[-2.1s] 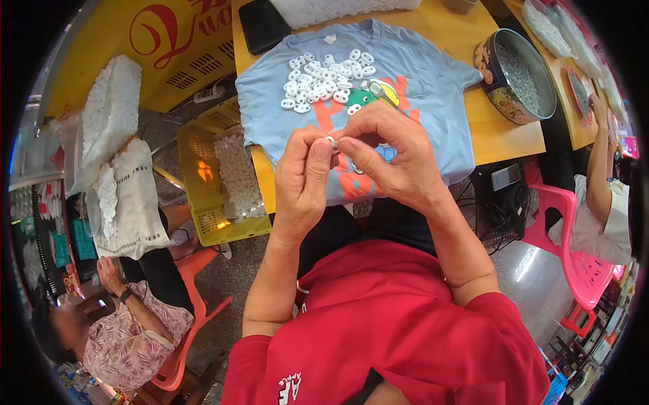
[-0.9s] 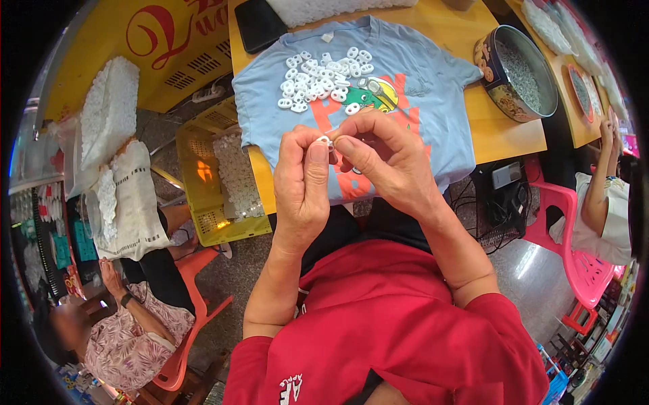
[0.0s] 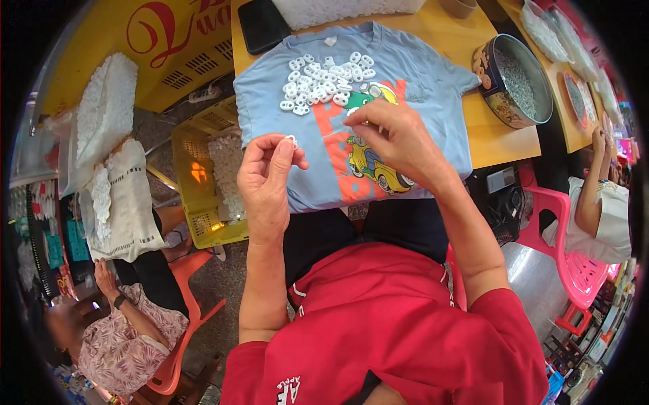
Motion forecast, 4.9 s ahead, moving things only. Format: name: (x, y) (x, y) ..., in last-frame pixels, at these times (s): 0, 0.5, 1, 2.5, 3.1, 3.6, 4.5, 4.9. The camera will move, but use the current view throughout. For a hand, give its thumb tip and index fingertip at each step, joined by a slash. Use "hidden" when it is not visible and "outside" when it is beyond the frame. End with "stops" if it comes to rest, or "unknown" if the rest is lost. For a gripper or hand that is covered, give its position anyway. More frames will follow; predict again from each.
small white plastic cord-lock insert: (290, 141) (307, 138) (324, 134) (332, 135) (329, 136) (297, 136) (320, 132) (321, 131)
white oval two-hole cord-lock housing: (353, 112) (350, 124) (347, 136) (346, 132) (342, 132) (376, 122) (380, 144) (380, 144)
left hand: (286, 144)/(287, 138) (302, 142)/(305, 136) (318, 139)/(321, 133) (325, 142)/(326, 137) (324, 144)/(323, 139) (291, 142)/(289, 134) (317, 137)/(317, 128) (319, 135)/(317, 127)
right hand: (363, 125)/(358, 119) (361, 115)/(357, 110) (358, 125)/(343, 125) (362, 129)/(341, 118) (360, 132)/(341, 124) (385, 122)/(379, 113) (433, 110)/(435, 105) (434, 115)/(433, 109)

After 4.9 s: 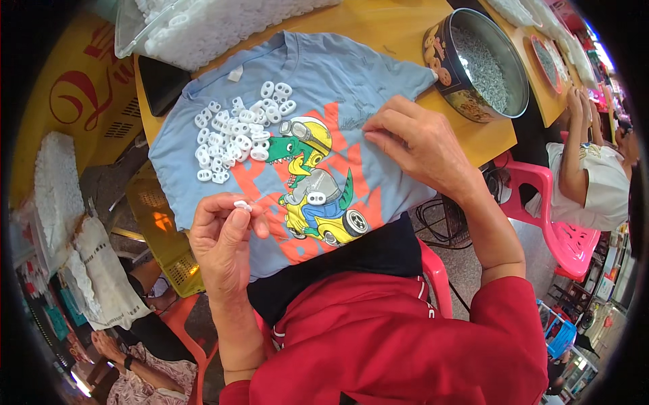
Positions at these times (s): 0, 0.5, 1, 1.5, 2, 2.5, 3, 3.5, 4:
small white plastic cord-lock insert: (242, 206) (246, 204) (245, 206) (248, 213) (252, 214) (261, 206) stops
left hand: (240, 213)/(238, 202) (245, 211)/(240, 199) (243, 214)/(241, 201) (245, 220)/(244, 208) (249, 222)/(249, 209) (257, 215)/(257, 203) (260, 216)/(259, 205) stops
right hand: (379, 137)/(377, 129) (378, 130)/(375, 123) (373, 129)/(380, 120) (383, 132)/(388, 123) (387, 129)/(390, 117) (371, 136)/(374, 128) stops

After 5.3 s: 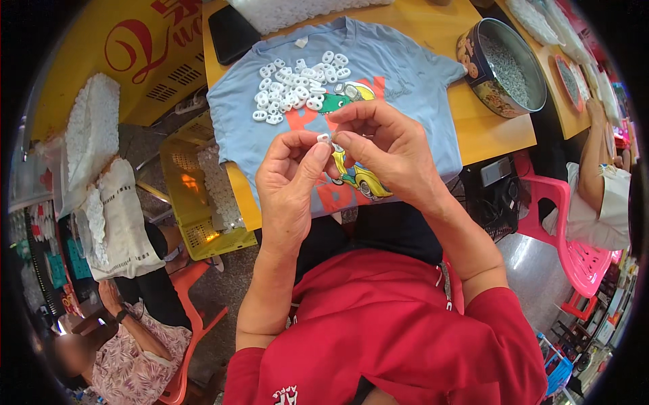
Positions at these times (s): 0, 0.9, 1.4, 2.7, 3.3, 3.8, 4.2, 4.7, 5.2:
small white plastic cord-lock insert: (324, 139) (321, 137) (321, 139) (322, 137) (324, 138) (323, 140) (322, 143) (314, 135) (331, 155)
tiny metal spring: (333, 138) (330, 135) hidden hidden hidden hidden hidden (326, 137) (338, 157)
left hand: (322, 147)/(320, 138) (321, 147)/(318, 137) (320, 144)/(317, 138) (320, 144)/(318, 139) (322, 146)/(320, 141) (323, 146)/(321, 140) (323, 150)/(321, 150) (314, 141)/(314, 141) (326, 163)/(323, 158)
right hand: (342, 138)/(336, 116) (341, 137)/(331, 127) (345, 123)/(337, 121) (344, 130)/(334, 132) (344, 129)/(335, 133) (341, 132)/(335, 134) (341, 141)/(335, 142) (339, 137)/(337, 134) (350, 167)/(355, 156)

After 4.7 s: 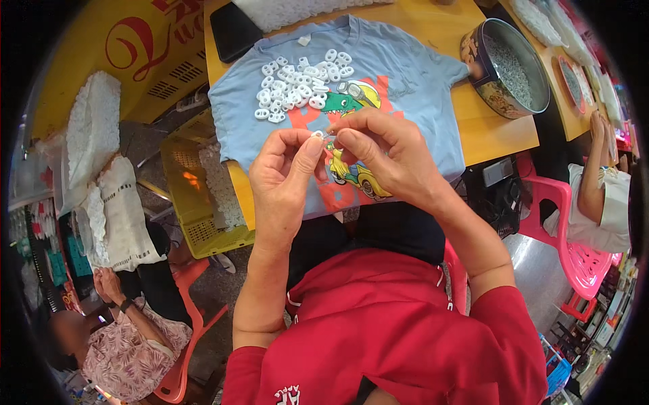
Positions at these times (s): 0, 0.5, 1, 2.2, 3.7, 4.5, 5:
small white plastic cord-lock insert: (317, 136) (335, 156) hidden (322, 159) (316, 147) stops
tiny metal spring: (330, 138) (341, 158) hidden (326, 153) hidden hidden hidden
left hand: (318, 141)/(317, 141) (330, 164)/(326, 159) (339, 171)/(336, 183) (309, 146)/(318, 164) (303, 130)/(315, 153) (301, 149)/(313, 170) (302, 135)/(312, 161)
right hand: (343, 138)/(340, 134) (354, 168)/(359, 157) (360, 179)/(361, 175) (339, 161)/(345, 151) (336, 144)/(344, 139) (313, 164)/(329, 163) (330, 152)/(336, 151)

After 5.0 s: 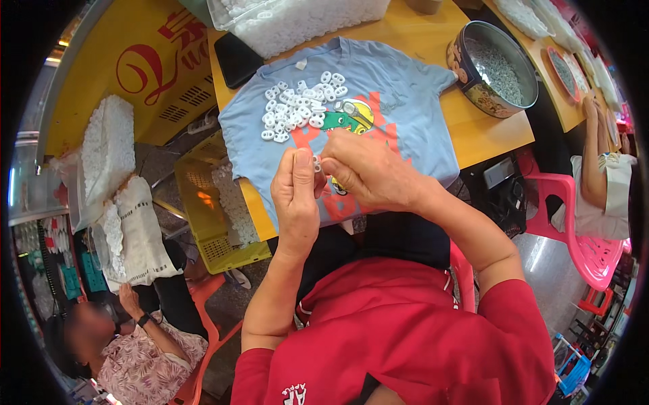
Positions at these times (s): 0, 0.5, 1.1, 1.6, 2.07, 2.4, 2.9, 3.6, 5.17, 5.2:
small white plastic cord-lock insert: (315, 163) (315, 169) (315, 177) (294, 169) (272, 176) (285, 170) (294, 165) (308, 158) (309, 168) (309, 168)
white oval two-hole cord-lock housing: hidden hidden hidden hidden (358, 160) (345, 156) (322, 149) (323, 152) (311, 164) (311, 165)
left hand: (302, 152)/(313, 174) (300, 164)/(316, 180) (306, 166)/(313, 187) (281, 164)/(294, 178) (259, 171)/(270, 178) (272, 166)/(287, 166) (282, 166)/(300, 155) (303, 164)/(310, 159) (308, 174)/(313, 180) (309, 175)/(313, 181)
right hand: (328, 166)/(334, 164) (317, 173)/(328, 173) (321, 178)/(330, 176) (322, 152)/(325, 151) (367, 166)/(368, 158) (364, 164)/(363, 151) (328, 155)/(319, 140) (333, 153)/(320, 142) (324, 170)/(309, 156) (324, 171)/(310, 157)

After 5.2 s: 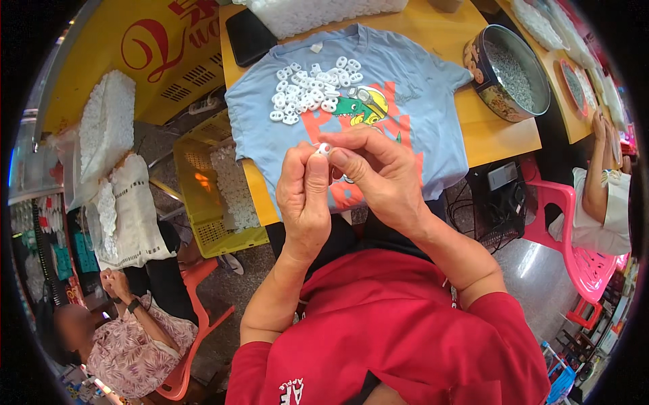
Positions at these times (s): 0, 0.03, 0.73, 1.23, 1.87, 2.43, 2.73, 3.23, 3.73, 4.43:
small white plastic cord-lock insert: (321, 152) (322, 152) (336, 217) (291, 164) hidden hidden hidden hidden hidden hidden
white oval two-hole cord-lock housing: (324, 148) (325, 149) (336, 213) (292, 162) (370, 139) hidden hidden hidden hidden hidden
white two-hole plastic cord-lock piece: hidden hidden hidden hidden hidden (304, 128) (322, 144) (336, 148) (349, 153) (344, 149)
left hand: (321, 158)/(324, 165) (322, 159)/(324, 165) (327, 233)/(365, 188) (274, 170)/(304, 139) (287, 127)/(281, 121) (293, 129)/(300, 126) (311, 144)/(319, 138) (329, 163)/(342, 157) (341, 162)/(342, 153) (340, 154)/(336, 144)
right hand: (338, 155)/(323, 139) (338, 156)/(323, 140) (352, 211)/(335, 202) (302, 162)/(289, 144) (375, 131)/(362, 121) (348, 135)/(336, 128) (339, 148)/(331, 140) (337, 164)/(344, 154) (360, 146)/(364, 139) (402, 81)/(405, 78)

